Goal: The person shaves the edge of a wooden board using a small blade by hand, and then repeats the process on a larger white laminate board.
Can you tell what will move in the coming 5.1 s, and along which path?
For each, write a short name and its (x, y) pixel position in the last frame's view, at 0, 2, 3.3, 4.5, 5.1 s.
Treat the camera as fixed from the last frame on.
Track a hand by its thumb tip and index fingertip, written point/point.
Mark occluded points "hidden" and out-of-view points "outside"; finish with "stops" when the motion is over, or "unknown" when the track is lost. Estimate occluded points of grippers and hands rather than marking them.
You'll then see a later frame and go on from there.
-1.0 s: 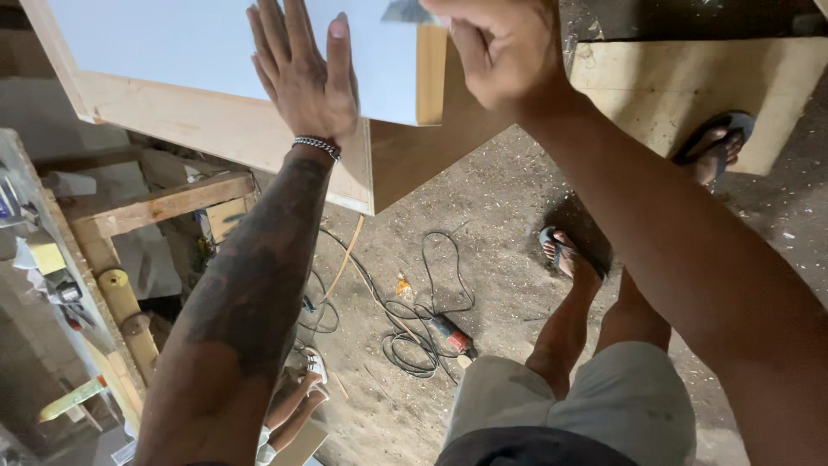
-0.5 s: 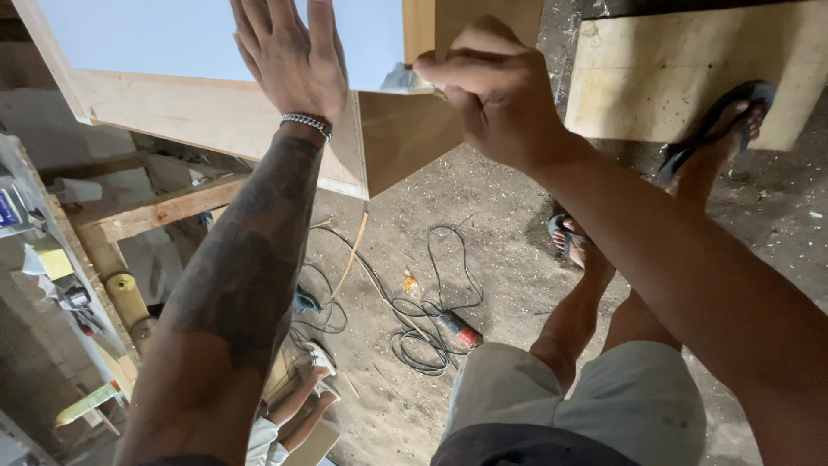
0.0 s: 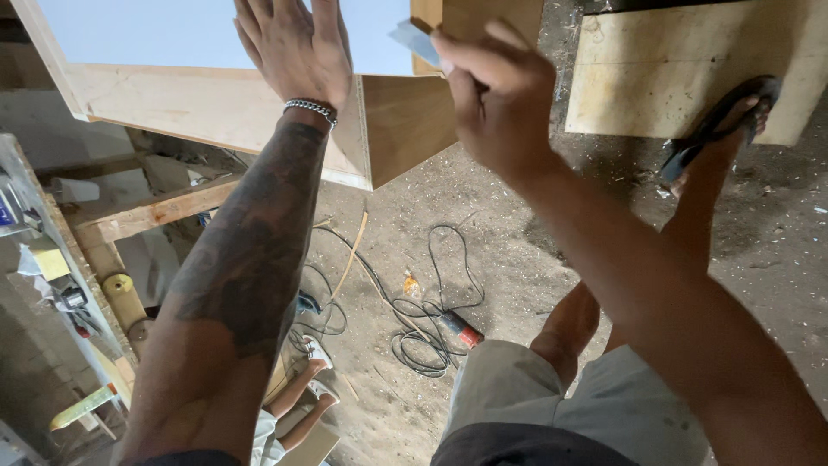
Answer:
small metal blade: (417, 41) outside outside outside outside
left hand: outside (523, 239)/(513, 210) (486, 174)/(510, 198) (491, 145)/(507, 174) (492, 139)/(510, 167)
right hand: (456, 52)/(435, 37) outside outside outside outside

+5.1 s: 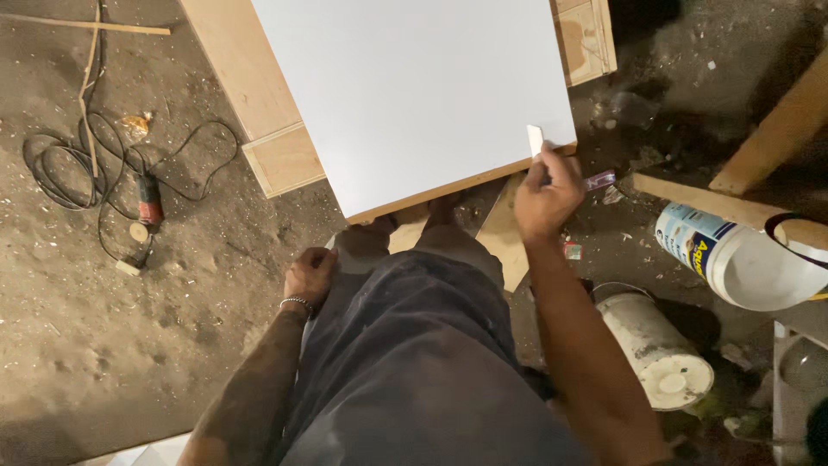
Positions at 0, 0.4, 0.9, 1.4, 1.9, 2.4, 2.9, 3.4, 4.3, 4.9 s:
small metal blade: (536, 138) (477, 161) (453, 168) (403, 210) (446, 181) (574, 101) (490, 139) (510, 117) outside outside
white laminate board with wood-grain back: (420, 91) (420, 91) (420, 91) (420, 91) (420, 91) outside outside outside outside outside
left hand: (337, 250)/(330, 252) (311, 261)/(307, 260) (254, 297)/(256, 294) (276, 291)/(277, 289) (301, 272)/(302, 272) (336, 182)/(345, 194) (277, 263)/(260, 275) (457, 339)/(392, 309) (467, 198)/(454, 200) (439, 129)/(453, 148)
right hand: (534, 162)/(529, 150) (478, 182)/(474, 172) (452, 183)/(449, 173) (417, 216)/(418, 205) (461, 190)/(463, 183) (578, 110)/(580, 111) (499, 152)/(495, 152) (514, 144)/(494, 158) (509, 50)/outside outside

